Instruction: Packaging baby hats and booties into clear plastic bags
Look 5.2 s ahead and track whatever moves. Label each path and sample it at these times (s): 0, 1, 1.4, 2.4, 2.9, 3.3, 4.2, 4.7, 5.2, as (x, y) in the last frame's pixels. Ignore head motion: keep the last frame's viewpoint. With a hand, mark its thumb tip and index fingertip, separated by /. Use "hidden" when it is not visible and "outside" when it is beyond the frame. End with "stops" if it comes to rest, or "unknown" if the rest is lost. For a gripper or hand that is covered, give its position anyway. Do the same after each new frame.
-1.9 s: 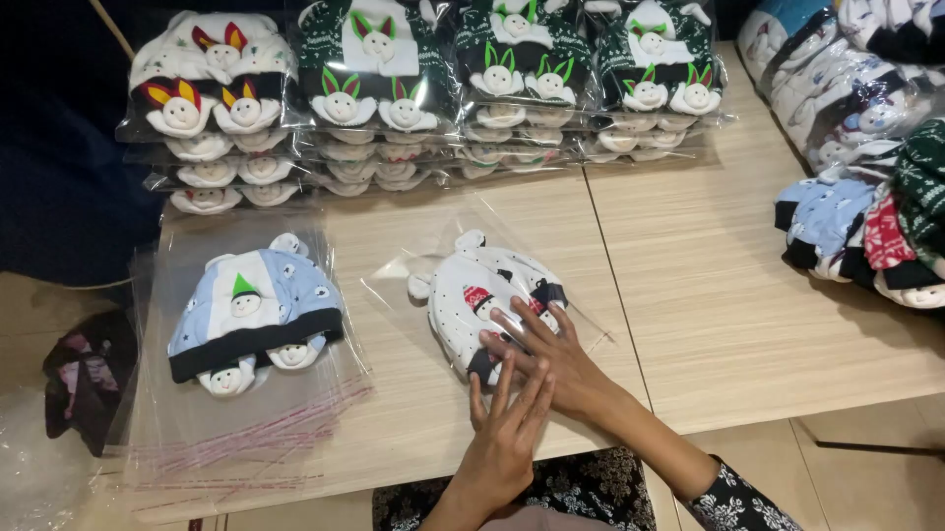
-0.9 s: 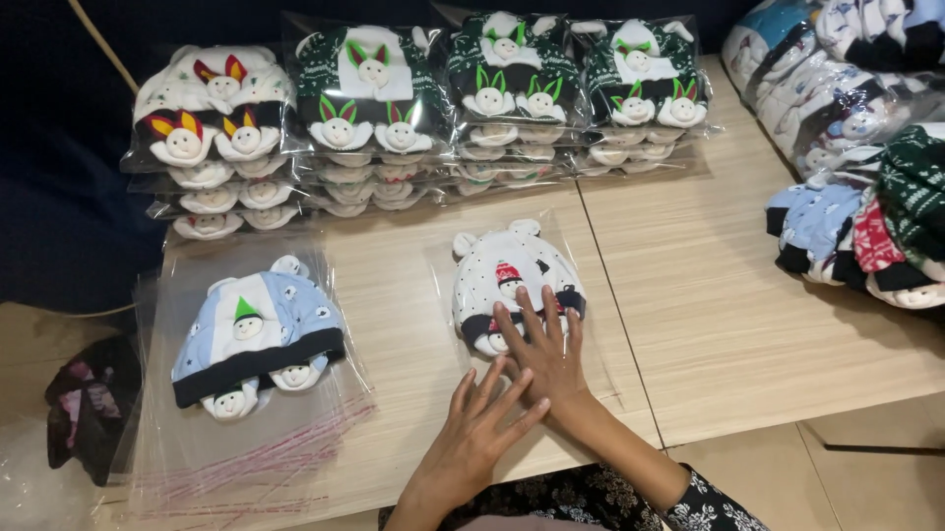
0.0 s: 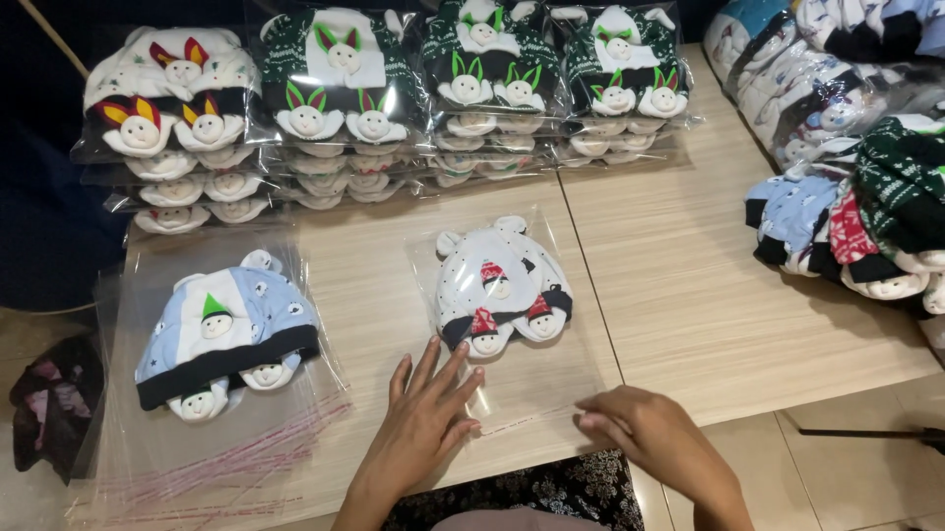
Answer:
white baby hat and booties set in clear bag: (501, 292) (504, 291) (504, 288) (503, 269) (505, 280) (504, 297) stops
left hand: (481, 424)/(485, 370) (451, 358)/(411, 318) (457, 358)/(418, 302) (437, 318)/(439, 299) (442, 326)/(443, 331) (437, 370)/(449, 361) (509, 356)/(489, 290) (473, 331)/(407, 283) (472, 335)/(444, 319)
right hand: (583, 419)/(583, 411) (596, 315)/(597, 285) (594, 313)/(600, 290) (590, 287)/(589, 281) (589, 303)/(588, 310) (578, 356)/(577, 347) (528, 332)/(530, 280) (554, 311)/(571, 271) (554, 311)/(566, 309)

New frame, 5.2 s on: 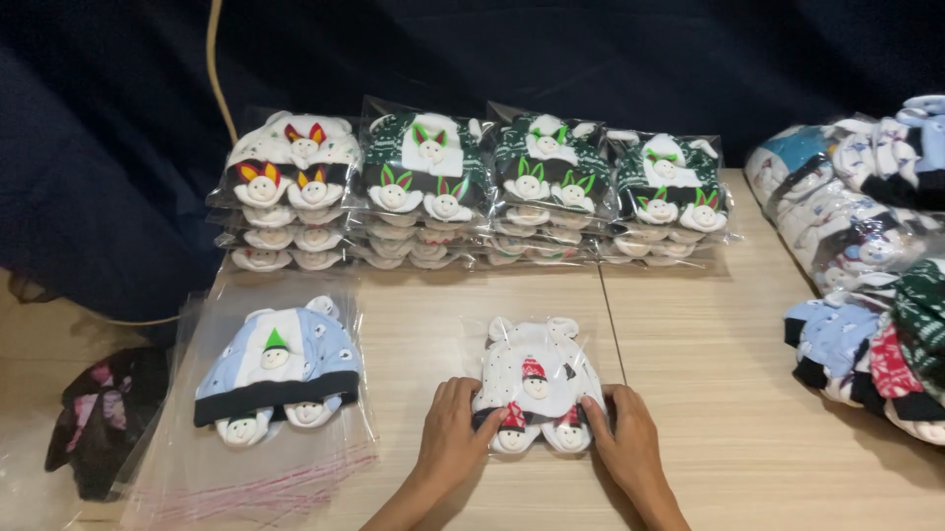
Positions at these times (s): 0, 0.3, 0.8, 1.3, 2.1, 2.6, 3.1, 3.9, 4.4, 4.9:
white baby hat and booties set in clear bag: (536, 383) (534, 375) (485, 303) (367, 148) (306, 162) (300, 152) stops
left hand: (503, 409)/(479, 389) (498, 410)/(475, 375) (420, 353)/(382, 314) (294, 179)/(260, 148) (304, 204)/(304, 186) unknown
right hand: (586, 399)/(597, 399) (588, 399)/(605, 372) (535, 326)/(532, 295) (397, 163)/(429, 122) (365, 213)/(353, 185) (459, 353)/(448, 342) (787, 369)/(778, 356) outside outside outside

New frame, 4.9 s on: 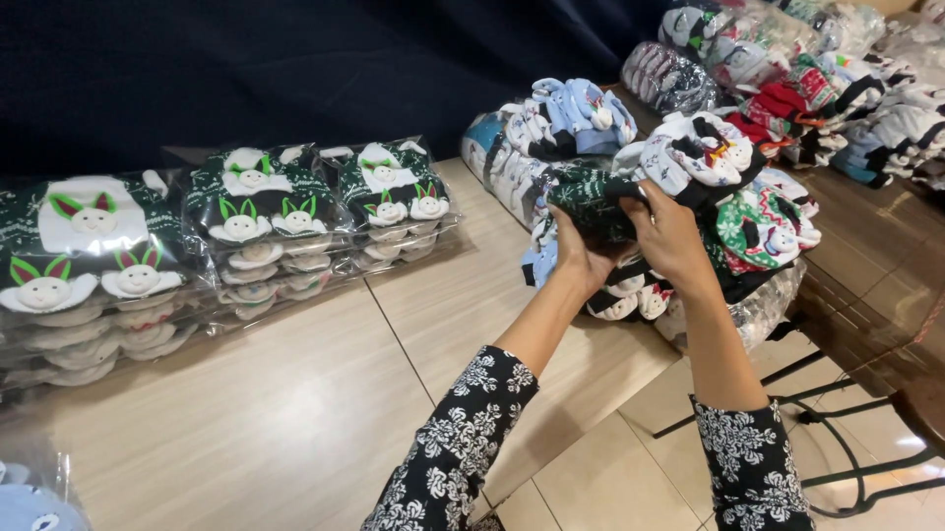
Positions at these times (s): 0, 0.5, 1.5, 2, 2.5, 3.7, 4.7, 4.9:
green patterned bunny baby hat: (595, 202) (450, 303) (368, 362) (372, 357) (375, 358) (370, 362) stops
green bunny bootie: hidden (478, 291) (416, 355) (433, 319) (435, 313) (450, 313) stops
green bunny bootie: hidden hidden (375, 401) (369, 400) (363, 397) (426, 316) (372, 405) (366, 416)
left hand: (546, 196)/(600, 200) (399, 257)/(449, 271) (391, 428)/(377, 379) (377, 429)/(371, 386) (370, 416)/(362, 388) (388, 430)/(359, 388) (350, 424)/(365, 423) (341, 425)/(361, 426)
right hand: (632, 200)/(619, 194) (484, 338)/(461, 316) (401, 408)/(395, 351) (449, 324)/(444, 313) (435, 334)/(443, 322) (443, 329)/(452, 313) (387, 453)/(374, 422) (380, 458)/(364, 431)

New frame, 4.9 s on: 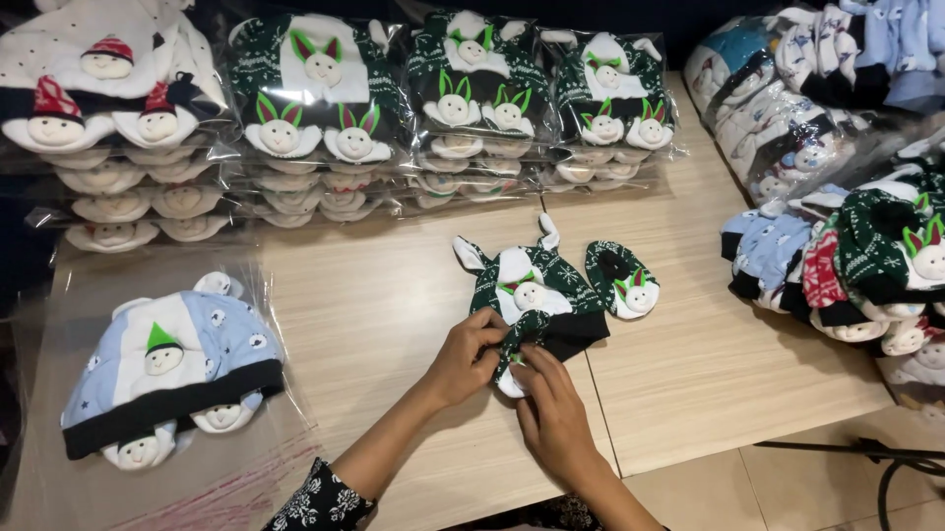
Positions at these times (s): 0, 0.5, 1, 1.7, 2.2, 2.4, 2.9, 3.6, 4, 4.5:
green bunny bootie: (622, 279) (622, 279) (622, 279) (622, 279) (624, 279) (639, 279) (564, 331) (566, 350) stops
green bunny bootie: (518, 355) (516, 371) (522, 372) (530, 374) stops
left hand: (490, 354)/(508, 361) (512, 356)/(522, 334) (513, 367)/(526, 346) (503, 371)/(526, 353) (541, 332)/(567, 320) (537, 328)/(567, 316) (534, 335)/(543, 325) (565, 328)/(580, 314) (570, 337)/(599, 327) (548, 336)/(587, 302)
right hand: (518, 398)/(513, 369) (514, 395)/(503, 368) (507, 394)/(495, 377) (584, 354)/(576, 341) (646, 317)/(632, 291) (643, 303)/(650, 287) (576, 360)/(565, 341) (561, 364)/(558, 338) (566, 363)/(554, 337) (583, 359)/(569, 342)

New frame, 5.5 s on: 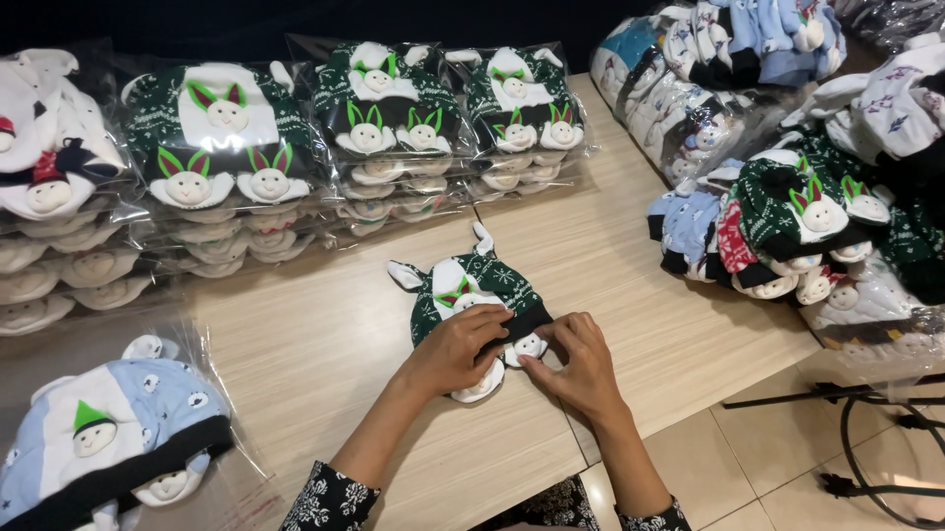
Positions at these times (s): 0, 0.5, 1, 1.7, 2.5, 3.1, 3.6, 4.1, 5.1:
green patterned bunny baby hat: (477, 305) (475, 305) (474, 305) (475, 305) (477, 307) (474, 306) (477, 305) (482, 306) (457, 317)
left hand: (498, 348)/(504, 337) (494, 342)/(493, 326) (493, 336)/(506, 336) (511, 346)/(510, 337) (518, 349)/(518, 351) (510, 337)/(516, 318) (499, 342)/(516, 342) (483, 320)/(501, 280) (456, 375)/(463, 380)
right hand: (522, 357)/(536, 336) (527, 354)/(538, 335) (521, 356)/(536, 337) (526, 360)/(532, 345) (545, 338)/(541, 338) (543, 328)/(549, 326) (564, 336)/(533, 322) (563, 330)/(542, 318) (476, 374)/(490, 359)

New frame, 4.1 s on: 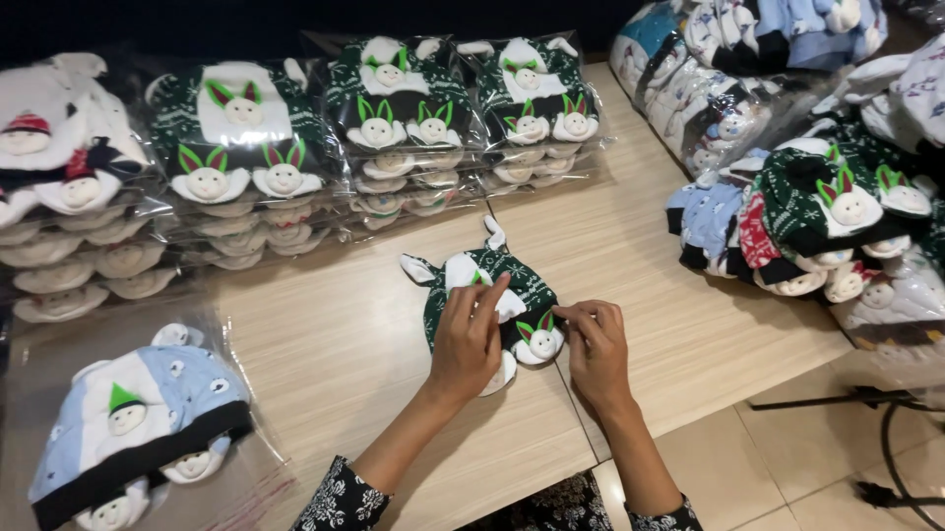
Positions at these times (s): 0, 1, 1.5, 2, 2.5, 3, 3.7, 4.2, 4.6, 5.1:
green patterned bunny baby hat: (486, 299) (468, 309) (465, 311) (465, 311) (464, 314) (466, 309) (454, 317) (433, 339) stops
green bunny bootie: (499, 373) (482, 382) (480, 384) (479, 382) (472, 387) (474, 381) (468, 388) (440, 409) stops
light blue baby hat and booties set: (136, 423) (136, 423) (136, 423) (136, 423) (136, 423) (136, 423) (136, 423) (136, 423) (136, 423) (104, 448)
left hand: (492, 313)/(509, 273) (466, 368)/(473, 372) (469, 367)/(475, 360) (473, 376)/(466, 375) (466, 374)/(471, 364) (459, 378)/(466, 379) (453, 375)/(461, 353) (390, 362)/(384, 327) (237, 424)/(202, 408) (148, 455)/(139, 452)
right hand: (575, 322)/(552, 311) (487, 366)/(501, 352) (487, 367)/(493, 367) (486, 366)/(489, 363) (480, 368)/(483, 356) (505, 353)/(480, 359) (512, 365)/(488, 346) (417, 408)/(396, 394) (289, 459)/(260, 473) (212, 503)/(198, 496)

